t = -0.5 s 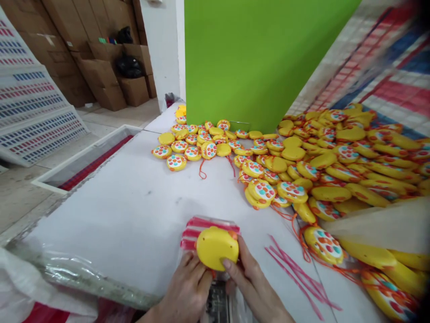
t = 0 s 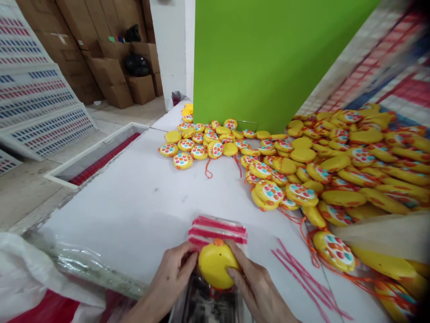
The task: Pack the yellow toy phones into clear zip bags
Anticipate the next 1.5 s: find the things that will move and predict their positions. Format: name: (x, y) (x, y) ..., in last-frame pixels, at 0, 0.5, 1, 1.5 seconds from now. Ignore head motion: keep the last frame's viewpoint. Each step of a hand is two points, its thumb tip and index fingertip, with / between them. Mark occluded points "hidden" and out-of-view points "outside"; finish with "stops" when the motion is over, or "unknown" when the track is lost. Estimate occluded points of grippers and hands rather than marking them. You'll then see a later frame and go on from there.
yellow toy phone: (218, 265) (217, 302) (214, 301) (218, 298)
clear plastic bag: (210, 298) (207, 294) (212, 293) (216, 286)
left hand: (198, 252)/(201, 256) (204, 251)/(207, 260) (208, 255)/(211, 270) (202, 255)/(205, 264)
right hand: (235, 270)/(220, 256) (218, 261)/(213, 264) (213, 253)/(208, 257) (281, 252)/(279, 253)

